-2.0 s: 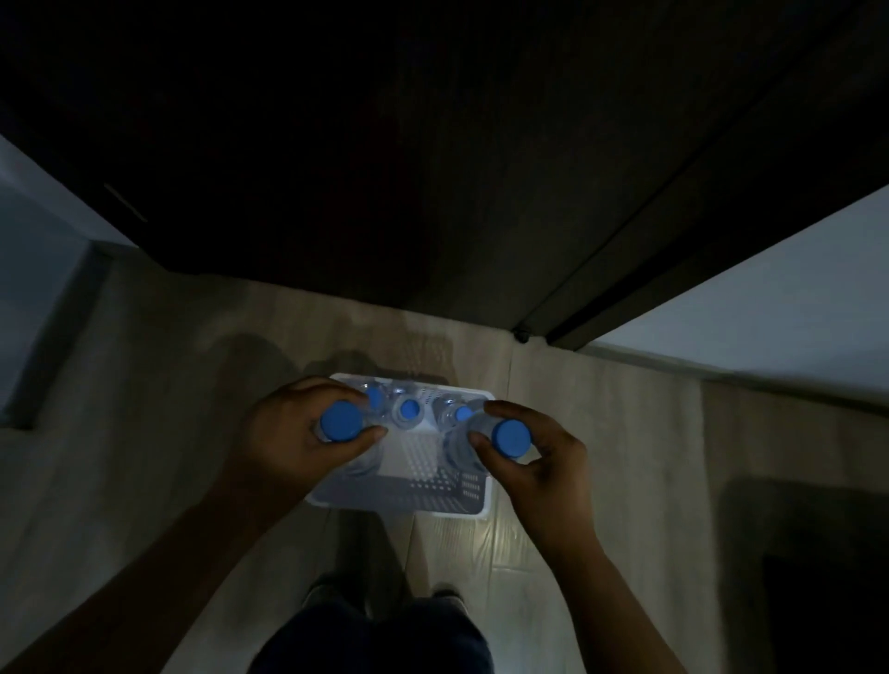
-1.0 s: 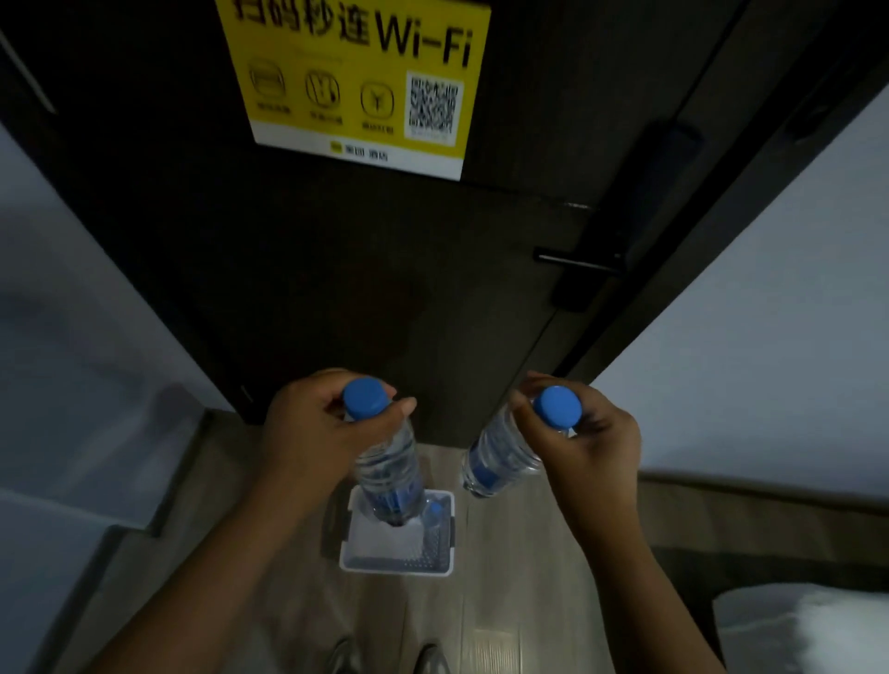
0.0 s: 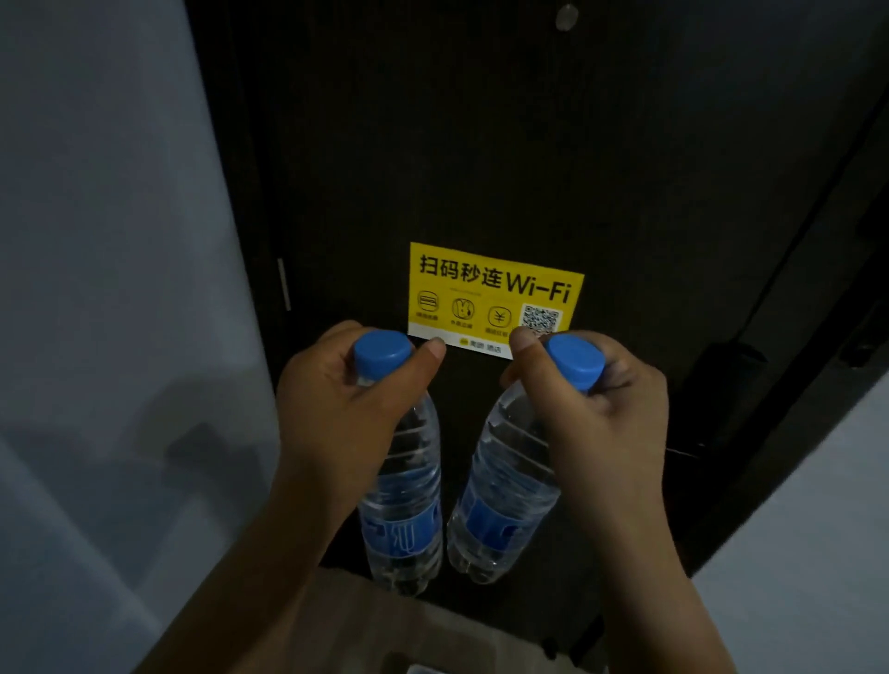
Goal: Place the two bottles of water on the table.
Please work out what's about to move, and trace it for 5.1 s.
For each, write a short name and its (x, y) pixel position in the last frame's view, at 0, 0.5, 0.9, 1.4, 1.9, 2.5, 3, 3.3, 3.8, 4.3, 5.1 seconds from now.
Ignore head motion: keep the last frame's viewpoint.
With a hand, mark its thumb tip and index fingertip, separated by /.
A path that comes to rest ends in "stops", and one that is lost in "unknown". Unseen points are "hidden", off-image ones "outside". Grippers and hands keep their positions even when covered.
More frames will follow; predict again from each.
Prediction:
blue-capped water bottle: (399, 479) (318, 514) outside hidden hidden hidden hidden hidden hidden hidden hidden
blue-capped water bottle: (511, 472) (414, 448) outside hidden hidden hidden hidden hidden hidden hidden hidden
left hand: (434, 349)/(411, 362) (292, 371)/(274, 421) outside unknown
right hand: (521, 335)/(521, 377) (365, 337)/(383, 374) outside unknown

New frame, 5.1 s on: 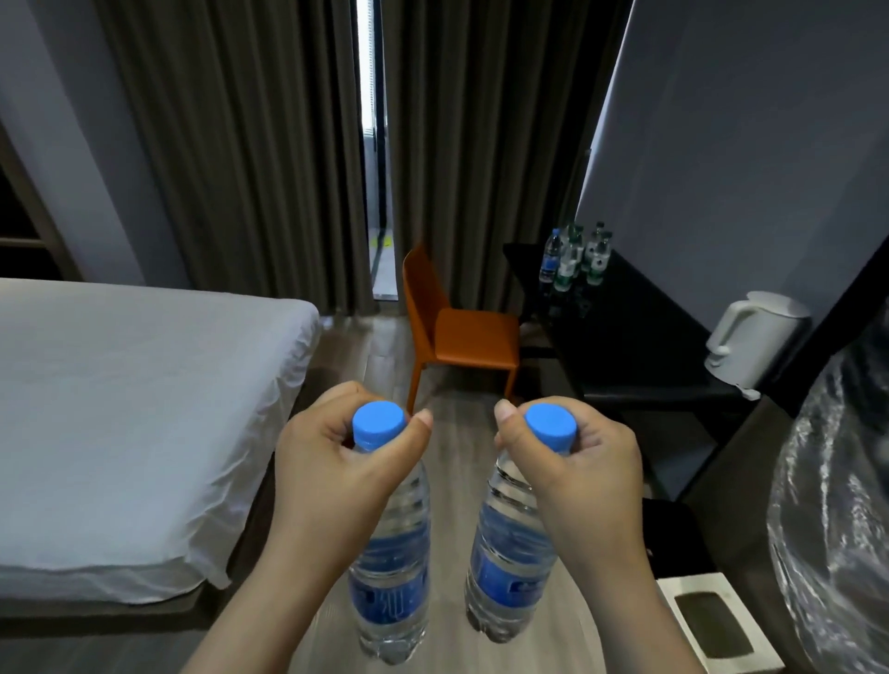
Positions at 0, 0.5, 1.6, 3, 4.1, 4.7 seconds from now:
blue-capped water bottle: (390, 539) (405, 330) (466, 236) (534, 214) (551, 243) (551, 244)
blue-capped water bottle: (515, 532) (474, 347) (505, 247) (568, 223) (584, 243) (596, 255)
left hand: (430, 415)/(400, 444) (430, 264)/(413, 274) (485, 198)/(476, 203) (548, 192)/(544, 192) (561, 226)/(558, 227) (562, 229)/(560, 229)
right hand: (502, 407)/(505, 440) (464, 268)/(470, 291) (503, 201)/(506, 215) (572, 194)/(573, 202) (589, 222)/(589, 225) (600, 235)/(602, 238)

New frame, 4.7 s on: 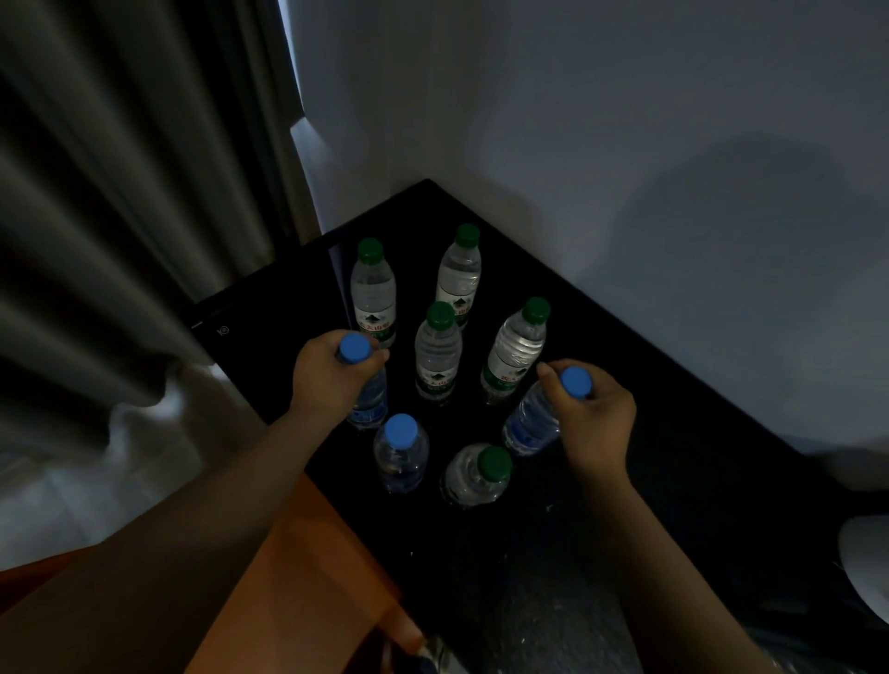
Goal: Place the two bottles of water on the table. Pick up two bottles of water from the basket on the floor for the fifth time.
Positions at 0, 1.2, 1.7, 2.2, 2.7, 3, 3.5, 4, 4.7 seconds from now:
blue-capped water bottle: (542, 414) (520, 405) (520, 405) (520, 405) (520, 405) (520, 405) hidden hidden hidden
left hand: (383, 349)/(374, 343) (382, 349)/(368, 346) (329, 456)/(301, 410) (355, 565)/(353, 506) outside outside unknown
right hand: (545, 371)/(551, 369) (537, 424)/(546, 398) (524, 500)/(536, 461) (517, 606)/(533, 556) outside outside unknown

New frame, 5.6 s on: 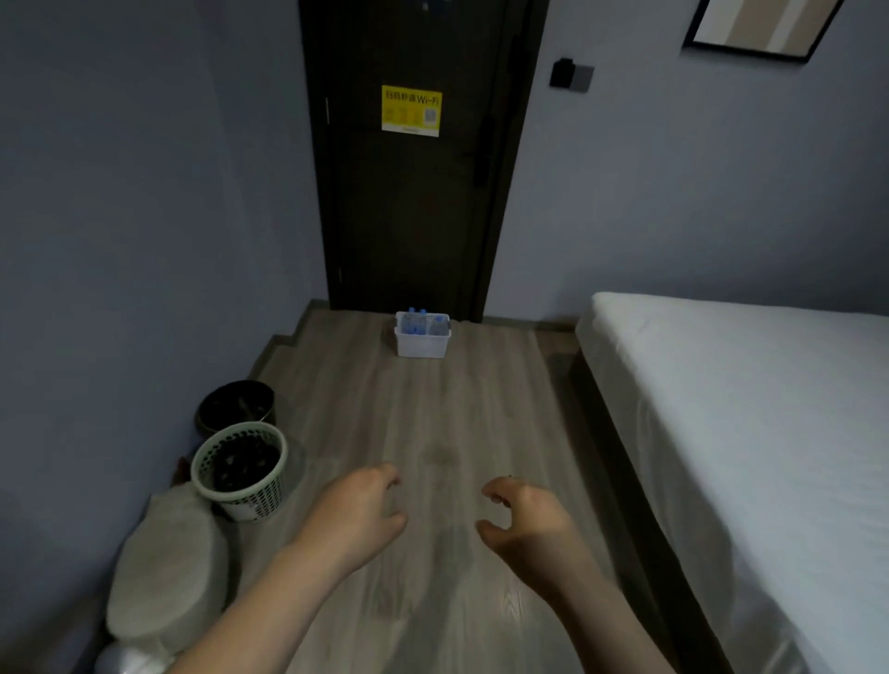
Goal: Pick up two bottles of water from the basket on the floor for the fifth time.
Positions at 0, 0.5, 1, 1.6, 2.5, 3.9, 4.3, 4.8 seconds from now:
left hand: (409, 503)/(404, 469) (396, 354)/(392, 341) (409, 286)/(405, 281) (406, 233)/(404, 231) (423, 215)/(420, 216) (408, 282)/(407, 276) (414, 301)/(411, 297) (414, 313)/(412, 309)
right hand: (473, 518)/(477, 480) (433, 373)/(438, 356) (445, 294)/(449, 286) (431, 245)/(435, 241) (449, 218)/(451, 220) (428, 275)/(430, 275) (423, 302)/(425, 299) (420, 315)/(422, 311)

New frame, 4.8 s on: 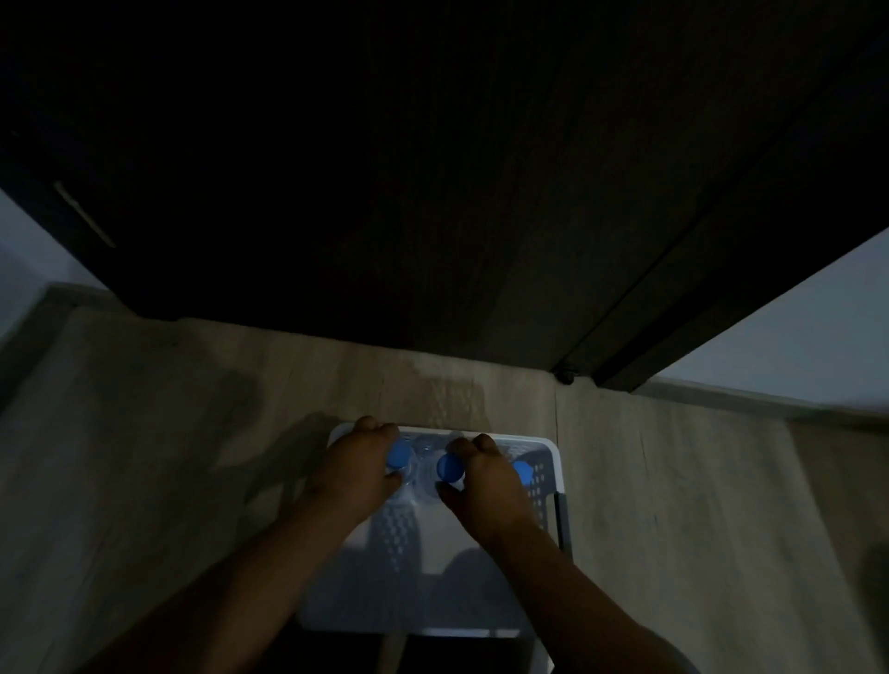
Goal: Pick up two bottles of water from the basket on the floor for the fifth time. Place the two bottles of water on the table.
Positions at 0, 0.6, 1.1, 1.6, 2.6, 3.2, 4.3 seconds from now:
blue-capped water bottle: (399, 466) (401, 473) (428, 527) hidden hidden hidden hidden
blue-capped water bottle: (442, 470) (451, 483) (607, 497) hidden hidden hidden hidden
left hand: (406, 468)/(401, 430) (401, 470)/(400, 446) (468, 535)/(431, 471) unknown
right hand: (434, 481)/(442, 443) (453, 491)/(457, 458) (677, 540)/(749, 451) unknown

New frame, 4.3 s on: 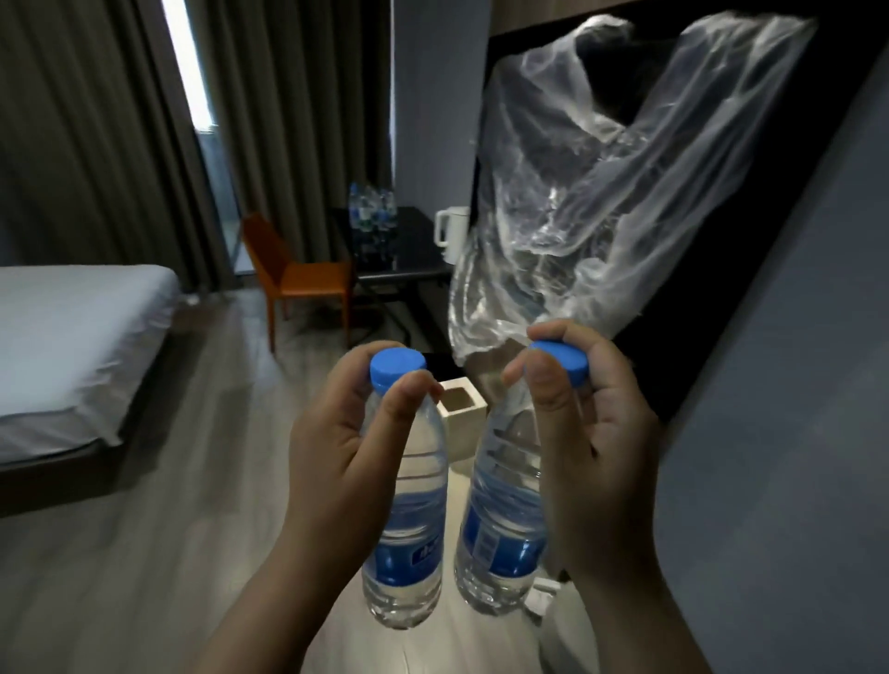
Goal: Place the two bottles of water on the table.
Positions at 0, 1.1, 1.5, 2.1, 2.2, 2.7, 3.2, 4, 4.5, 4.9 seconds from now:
blue-capped water bottle: (407, 497) (273, 234) (293, 197) (275, 168) (273, 165) (287, 160) (307, 162) (333, 178) (352, 188) (351, 191)
blue-capped water bottle: (511, 489) (310, 228) (323, 189) (299, 167) (296, 165) (306, 162) (326, 166) (347, 181) (364, 188) (366, 191)
left hand: (416, 369)/(435, 378) (275, 189)/(287, 203) (295, 162)/(300, 173) (277, 143)/(282, 151) (277, 141)/(281, 149) (291, 142)/(293, 149) (312, 150)/(313, 153) (339, 172)/(341, 175) (356, 186)/(358, 187) (355, 190)/(358, 190)
right hand: (540, 354)/(529, 332) (317, 188)/(317, 186) (325, 159)/(324, 157) (304, 144)/(304, 144) (302, 143)/(302, 143) (310, 144)/(311, 145) (326, 152)/(330, 153) (349, 174)/(354, 176) (365, 184)/(369, 187) (367, 190)/(371, 188)

